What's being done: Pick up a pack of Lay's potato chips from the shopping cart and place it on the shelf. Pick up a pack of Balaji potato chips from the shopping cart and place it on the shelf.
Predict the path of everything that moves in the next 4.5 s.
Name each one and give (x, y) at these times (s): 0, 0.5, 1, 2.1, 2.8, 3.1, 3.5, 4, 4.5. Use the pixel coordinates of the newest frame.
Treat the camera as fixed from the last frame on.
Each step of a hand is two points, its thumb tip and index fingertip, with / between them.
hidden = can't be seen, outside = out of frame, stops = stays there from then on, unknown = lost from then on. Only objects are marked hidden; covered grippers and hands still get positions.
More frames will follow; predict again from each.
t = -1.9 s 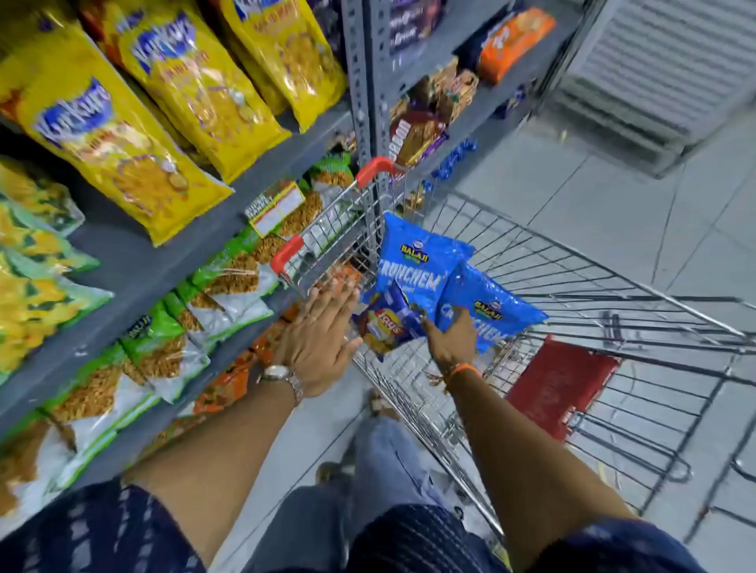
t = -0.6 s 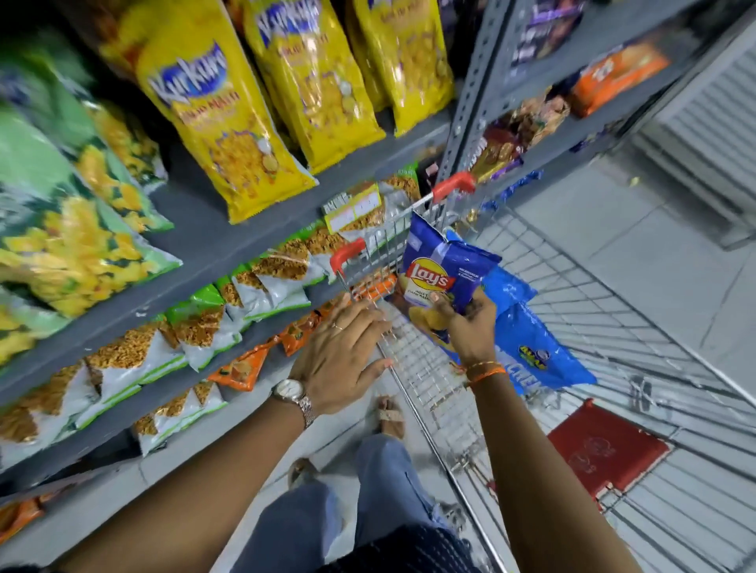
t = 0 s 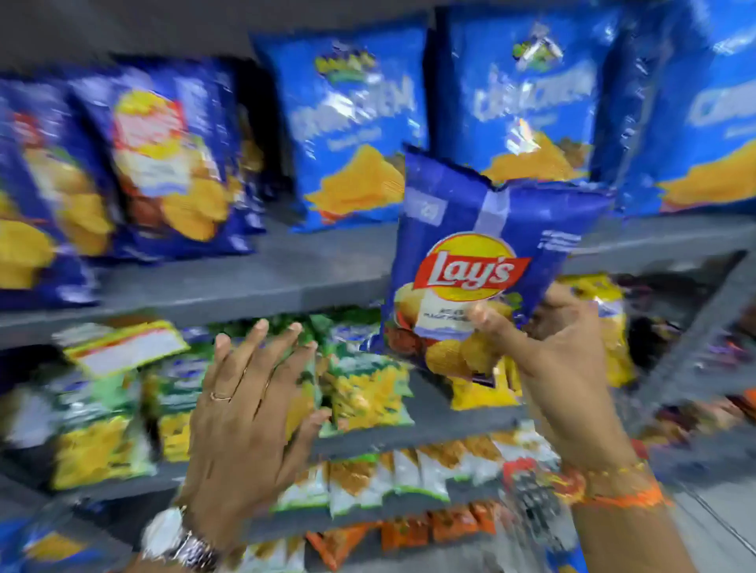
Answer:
dark blue Lay's chips pack: (478, 272) (134, 172) (123, 182) (120, 188) stops
blue Balaji Crunchem chips pack: outside outside outside outside outside outside outside outside (712, 325)
left hand: (318, 397)/(305, 346) (35, 361)/(15, 314) (44, 343)/(42, 309) (422, 414)/(424, 386) outside outside outside outside/(585, 569) (460, 344)/(462, 304)
right hand: (473, 309)/(480, 281) (155, 205)/(156, 178) (146, 213)/(188, 189) (528, 339)/(552, 323) outside outside outside outside outside

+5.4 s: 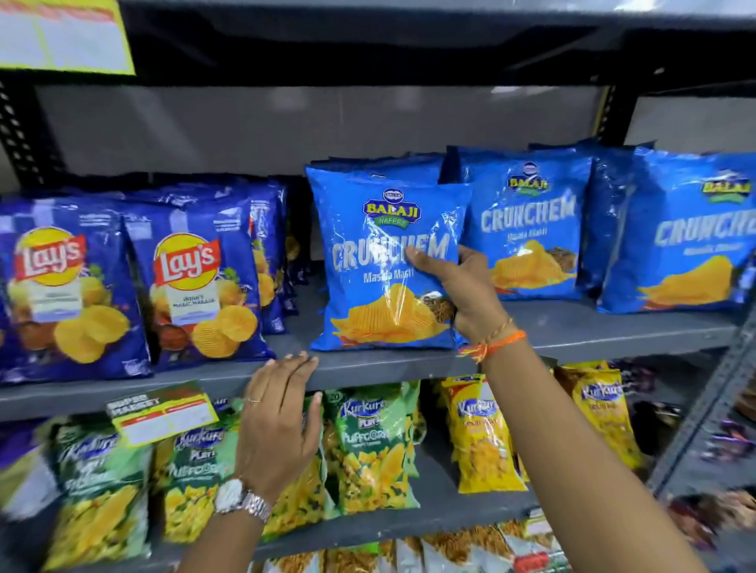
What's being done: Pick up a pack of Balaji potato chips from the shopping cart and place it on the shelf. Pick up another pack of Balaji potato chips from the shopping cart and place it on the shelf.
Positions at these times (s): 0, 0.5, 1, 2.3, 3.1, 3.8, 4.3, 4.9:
blue Balaji Crunchem chips pack: (390, 260) (378, 270) stops
blue Balaji Crunchem chips pack: outside outside outside outside (643, 268) (536, 248) (543, 249) (543, 249)
left hand: (314, 391)/(308, 357) (327, 399)/(318, 371) (535, 553)/(537, 517) outside (415, 410)/(405, 368) (376, 379)/(362, 355) (349, 389)/(335, 361) (339, 391)/(325, 361)
right hand: (408, 258)/(414, 251) (461, 288)/(485, 246) (677, 489)/(693, 482) outside (678, 298)/(695, 284) (560, 289)/(588, 240) (569, 278)/(641, 232) (403, 284)/(444, 213)

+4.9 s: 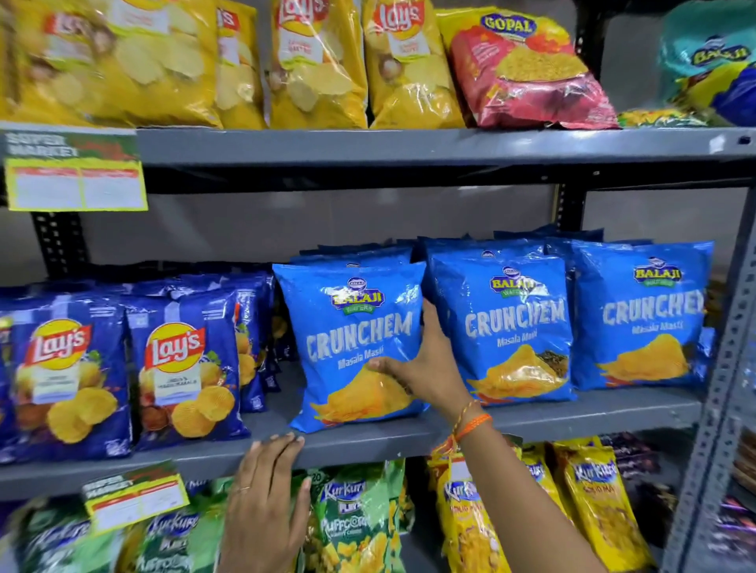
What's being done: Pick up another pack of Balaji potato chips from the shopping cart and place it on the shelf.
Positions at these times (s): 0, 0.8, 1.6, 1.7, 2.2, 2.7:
blue Balaji Crunchem chips pack: (354, 345) (358, 339) (369, 339) stops
left hand: (307, 472)/(298, 440) (308, 476)/(299, 442) (94, 493)/(97, 451) (64, 497)/(74, 457) (54, 497)/(74, 464) (43, 501)/(66, 467)
right hand: (367, 364)/(406, 299) (380, 310)/(390, 293) (217, 379)/(269, 330) (172, 397)/(244, 338) (161, 411)/(220, 379) (157, 413)/(224, 373)

